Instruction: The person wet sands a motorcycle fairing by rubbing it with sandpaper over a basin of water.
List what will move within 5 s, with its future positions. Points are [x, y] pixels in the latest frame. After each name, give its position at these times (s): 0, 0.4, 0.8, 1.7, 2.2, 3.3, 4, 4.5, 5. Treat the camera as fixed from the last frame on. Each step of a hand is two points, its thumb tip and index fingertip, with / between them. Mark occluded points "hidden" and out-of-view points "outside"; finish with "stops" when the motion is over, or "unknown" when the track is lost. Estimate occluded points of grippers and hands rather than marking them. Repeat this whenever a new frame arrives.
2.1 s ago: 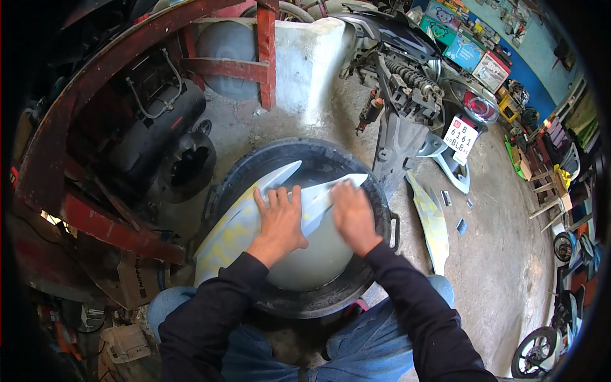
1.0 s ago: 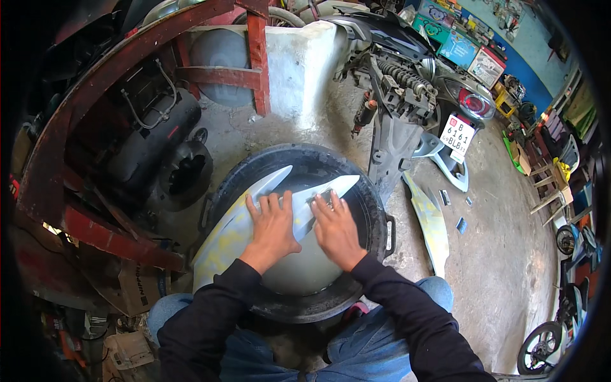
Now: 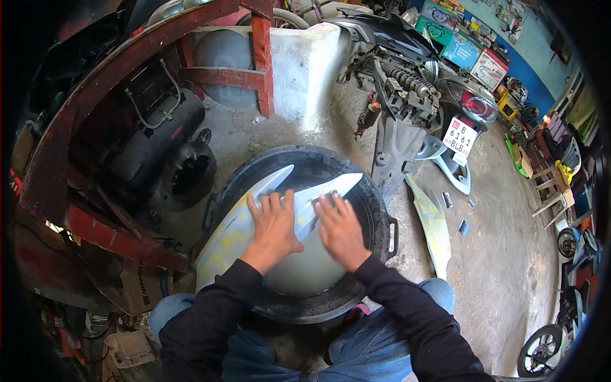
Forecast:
small dark piece of sandpaper: [327, 199] [341, 182] [318, 204] [338, 191] [349, 182] [349, 186] stops
right hand: [322, 223]/[318, 202] [333, 208]/[328, 190] [321, 224]/[312, 206] [330, 215]/[329, 193] [347, 198]/[345, 180] [346, 204]/[344, 185] [335, 210]/[332, 192] stops

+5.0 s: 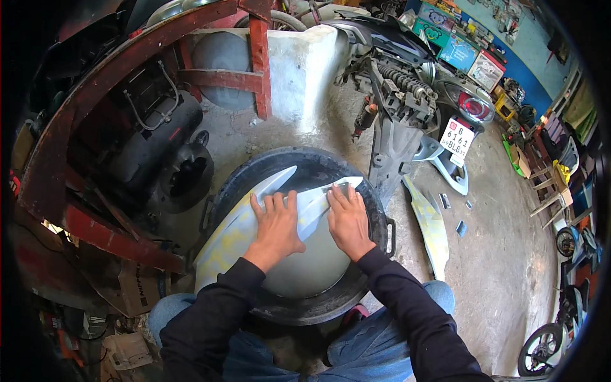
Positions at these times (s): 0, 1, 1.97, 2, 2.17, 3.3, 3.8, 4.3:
small dark piece of sandpaper: [340, 190] [343, 192] [324, 204] [318, 209] [328, 195] [325, 221] [325, 228] [332, 222]
left hand: [298, 244]/[290, 194] [301, 245]/[294, 194] [299, 246]/[290, 194] [298, 247]/[290, 195] [298, 244]/[289, 192] [291, 239]/[284, 184] [290, 240]/[282, 180] [294, 241]/[290, 184]
right hand: [330, 213]/[328, 193] [334, 211]/[334, 191] [323, 219]/[321, 200] [319, 228]/[315, 209] [320, 221]/[316, 202] [331, 214]/[326, 182] [328, 224]/[309, 194] [340, 213]/[332, 179]

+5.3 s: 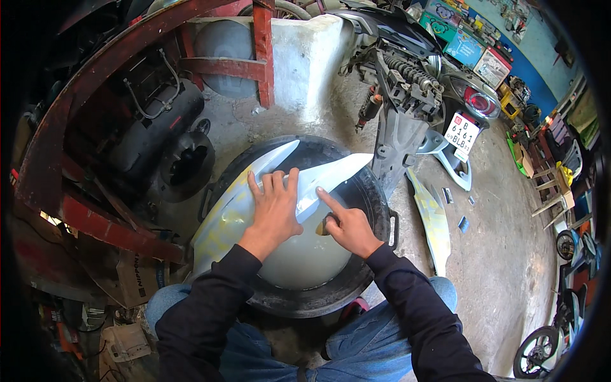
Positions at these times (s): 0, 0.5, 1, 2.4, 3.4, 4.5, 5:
pale blue and yellow forked fairing: [258, 202] [256, 201] [254, 201] [250, 212] [251, 212] [247, 209] [256, 213]
small dark piece of sandpaper: [325, 226] [328, 217] [324, 222] [327, 224] [328, 219] [315, 231] [319, 214]
left hand: [294, 223]/[293, 169] [291, 219]/[290, 168] [291, 222]/[286, 171] [284, 238]/[281, 184] [287, 234]/[283, 183] [285, 230]/[278, 179] [288, 230]/[289, 186]
right hand: [330, 218]/[322, 183] [336, 207]/[334, 168] [331, 212]/[323, 177] [333, 219]/[315, 191] [333, 216]/[321, 191] [318, 231]/[312, 209] [329, 245]/[331, 242]

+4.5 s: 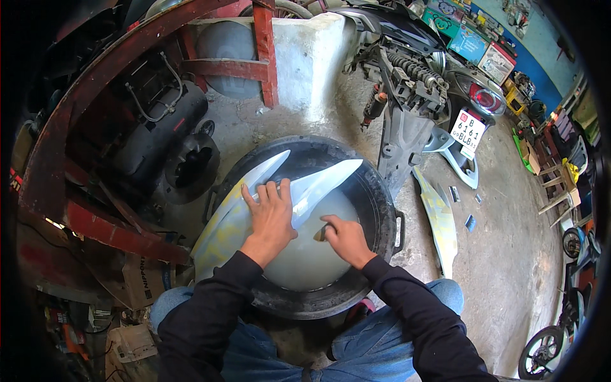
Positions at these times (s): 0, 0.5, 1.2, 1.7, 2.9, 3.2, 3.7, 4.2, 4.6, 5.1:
pale blue and yellow forked fairing: [253, 211] [262, 215] [255, 215] [252, 210] [257, 210] [256, 207] [255, 207] [256, 210] [260, 214] [267, 216]
small dark piece of sandpaper: [322, 233] [326, 215] [332, 188] [331, 207] [330, 217] [330, 216] [328, 218] [340, 203] [330, 196] [334, 197]
left hand: [292, 232]/[284, 181] [294, 232]/[295, 188] [293, 239]/[286, 188] [291, 232]/[278, 181] [294, 230]/[285, 180] [294, 227]/[286, 177] [295, 229]/[286, 178] [294, 231]/[285, 179] [300, 238]/[292, 185] [306, 235]/[299, 187]
right hand: [325, 233]/[319, 210] [336, 246]/[338, 243] [338, 190]/[329, 182] [338, 206]/[332, 177] [338, 219]/[334, 176] [339, 217]/[336, 174] [338, 218]/[331, 176] [344, 206]/[336, 189] [329, 219]/[323, 201] [337, 216]/[332, 199]

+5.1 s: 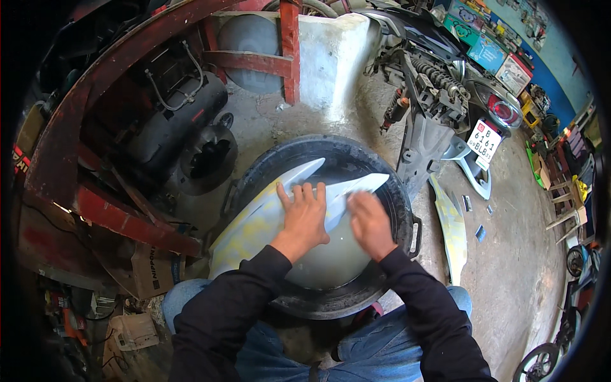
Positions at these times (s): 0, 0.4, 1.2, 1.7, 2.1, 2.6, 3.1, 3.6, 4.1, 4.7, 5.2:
pale blue and yellow forked fairing: [283, 212] [292, 217] [299, 219] [301, 214] [304, 223] [309, 228] stops
small dark piece of sandpaper: [352, 197] [351, 193] [358, 191] [347, 175] [338, 196] [347, 203] [346, 204] [352, 200] [358, 200] [348, 205] [358, 200]
left hand: [321, 234]/[317, 184] [332, 233]/[338, 177] [305, 199]/[283, 175] [314, 188]/[288, 167] [319, 207]/[295, 187] [321, 219]/[316, 198] [328, 219]/[311, 182] stops
right hand: [354, 216]/[351, 199] [350, 207]/[347, 185] [343, 201]/[348, 190] [351, 191]/[344, 172] [338, 214]/[334, 199] [348, 217]/[345, 200] [348, 217]/[343, 202] [355, 209]/[351, 198] [352, 214]/[351, 198] [348, 216]/[346, 202] [358, 211]/[356, 197]

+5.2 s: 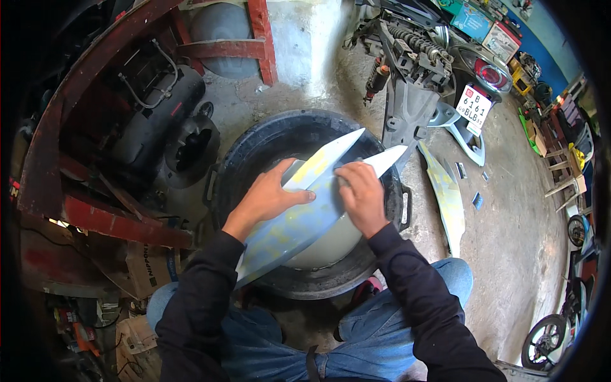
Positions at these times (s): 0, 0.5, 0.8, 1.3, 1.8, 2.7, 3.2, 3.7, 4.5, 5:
small dark piece of sandpaper: [341, 173] [355, 171] [335, 178] [333, 178] [326, 176] [331, 171] [331, 171] [325, 174] [337, 167] [339, 164]
right hand: [342, 184]/[339, 170] [354, 178]/[351, 165] [339, 186]/[337, 171] [334, 187]/[332, 176] [324, 190]/[321, 177] [331, 176]/[331, 168] [328, 181]/[327, 171] [331, 179]/[329, 169] [334, 175]/[332, 165] [337, 175]/[335, 161]

